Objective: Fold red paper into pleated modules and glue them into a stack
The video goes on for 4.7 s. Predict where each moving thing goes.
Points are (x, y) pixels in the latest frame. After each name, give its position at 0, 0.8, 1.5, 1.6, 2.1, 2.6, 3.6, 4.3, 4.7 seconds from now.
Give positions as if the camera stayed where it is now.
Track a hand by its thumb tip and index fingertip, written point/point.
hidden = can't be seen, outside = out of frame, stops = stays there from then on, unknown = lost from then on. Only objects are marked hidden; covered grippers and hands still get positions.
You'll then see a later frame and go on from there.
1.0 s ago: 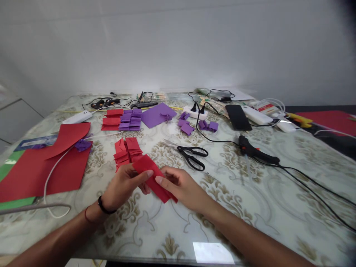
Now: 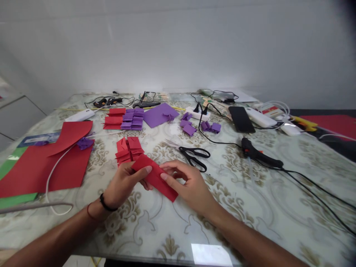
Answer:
folded red paper strip: (155, 177) (158, 205) (157, 199) (155, 192) (155, 184) (152, 178) (140, 161) (153, 189) (154, 192)
left hand: (152, 167)/(154, 177) (161, 185)/(150, 199) (158, 178)/(149, 192) (155, 174)/(146, 188) (156, 173)/(146, 185) (156, 174)/(144, 185) (147, 163)/(147, 168) (158, 178)/(160, 190) (159, 177)/(165, 184)
right hand: (162, 174)/(158, 169) (159, 177)/(168, 187) (155, 182)/(164, 189) (153, 184)/(166, 193) (156, 180)/(162, 188) (155, 180)/(164, 190) (157, 182)/(160, 190) (159, 176)/(165, 186) (158, 174)/(164, 186)

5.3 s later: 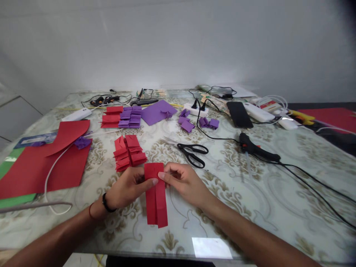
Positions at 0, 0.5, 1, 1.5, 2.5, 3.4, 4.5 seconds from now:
folded red paper strip: (156, 194) (155, 198) (156, 200) (155, 196) (159, 185) (157, 181) (146, 180)
left hand: (159, 179)/(165, 180) (158, 177)/(159, 189) (158, 180)/(158, 192) (157, 177)/(156, 187) (155, 179)/(153, 184) (153, 179)/(148, 185) (148, 171)/(139, 182)
right hand: (157, 172)/(166, 183) (155, 173)/(166, 184) (157, 171)/(168, 183) (157, 172)/(164, 182) (157, 174)/(159, 178) (162, 173)/(162, 175) (170, 163)/(172, 166)

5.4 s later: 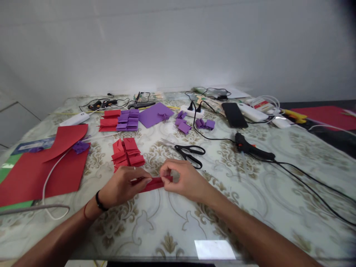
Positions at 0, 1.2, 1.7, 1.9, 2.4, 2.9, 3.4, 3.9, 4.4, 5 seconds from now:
folded red paper strip: (154, 184) (155, 181) (156, 181) (155, 185) (154, 180) (151, 177) (156, 191) (154, 181) (157, 169) (150, 174)
left hand: (151, 179)/(152, 182) (144, 177)/(146, 180) (144, 178)/(146, 181) (149, 181)/(151, 184) (141, 172)/(142, 176) (141, 171)/(142, 175) (148, 182)/(152, 185) (143, 177)/(144, 181) (135, 163)/(134, 165) (145, 168)/(143, 174)
right hand: (166, 179)/(165, 181) (167, 175)/(166, 177) (164, 174)/(162, 177) (162, 181)/(160, 184) (168, 175)/(167, 178) (175, 157)/(173, 157) (159, 184)/(158, 186) (166, 179)/(165, 182) (173, 170)/(172, 171) (172, 169)/(171, 172)

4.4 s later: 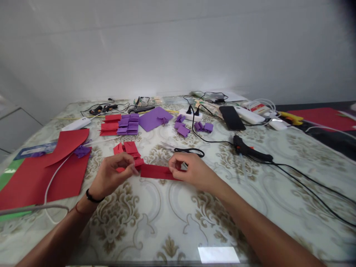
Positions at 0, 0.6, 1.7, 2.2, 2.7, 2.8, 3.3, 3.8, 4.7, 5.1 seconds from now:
folded red paper strip: (157, 172) (150, 177) (152, 174) (155, 173) (155, 177) (156, 187) (159, 199) (154, 191) (152, 181) (147, 172)
left hand: (136, 166)/(135, 168) (145, 172)/(144, 177) (151, 174)/(149, 181) (156, 182)/(154, 181) (153, 176)/(151, 175) (152, 174)/(152, 175) (147, 176)/(150, 176) (153, 178)/(153, 174) (149, 171)/(145, 181) (143, 164)/(138, 167)
right hand: (173, 172)/(172, 174) (172, 172)/(171, 175) (159, 176)/(158, 173) (159, 179)/(157, 171) (156, 179)/(156, 166) (157, 175)/(157, 169) (162, 174)/(162, 175) (155, 176)/(159, 181) (157, 174)/(159, 175) (165, 188)/(148, 182)

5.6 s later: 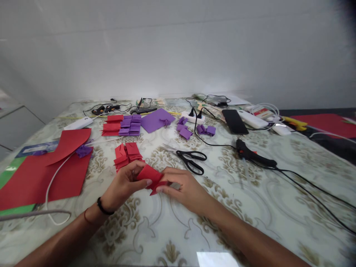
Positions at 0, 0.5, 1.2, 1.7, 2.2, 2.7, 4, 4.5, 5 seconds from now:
folded red paper strip: (151, 178) (155, 183) (154, 185) (153, 186) (153, 181) (154, 178) (152, 171) (154, 174) (154, 174)
left hand: (153, 180)/(149, 173) (155, 182)/(154, 186) (154, 181)/(152, 192) (155, 182)/(144, 192) unknown
right hand: (155, 188)/(155, 192) (157, 185)/(157, 182) (158, 181)/(161, 188) (158, 180)/(165, 191) (156, 185)/(166, 192) (161, 180)/(159, 180) (159, 182)/(159, 181) (160, 179)/(160, 183) (161, 178)/(164, 179)

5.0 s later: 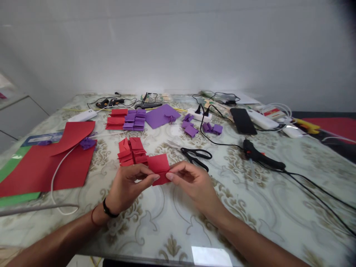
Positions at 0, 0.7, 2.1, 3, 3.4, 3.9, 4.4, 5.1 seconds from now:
folded red paper strip: (159, 169) (159, 172) (160, 180) (161, 176) (159, 178) (159, 182) (160, 180) (158, 174)
left hand: (158, 176)/(156, 180) (157, 178)/(150, 183) (161, 182)/(159, 177) (163, 180)/(163, 194) (163, 186)/(160, 194) (161, 183)/(157, 201) (162, 184)/(156, 202) (163, 176)/(153, 192)
right hand: (166, 174)/(169, 175) (164, 176)/(165, 183) (163, 181)/(173, 193) (166, 177)/(174, 192) (161, 181)/(170, 194) (160, 181)/(169, 195) (160, 184)/(169, 196) (163, 177)/(171, 188)

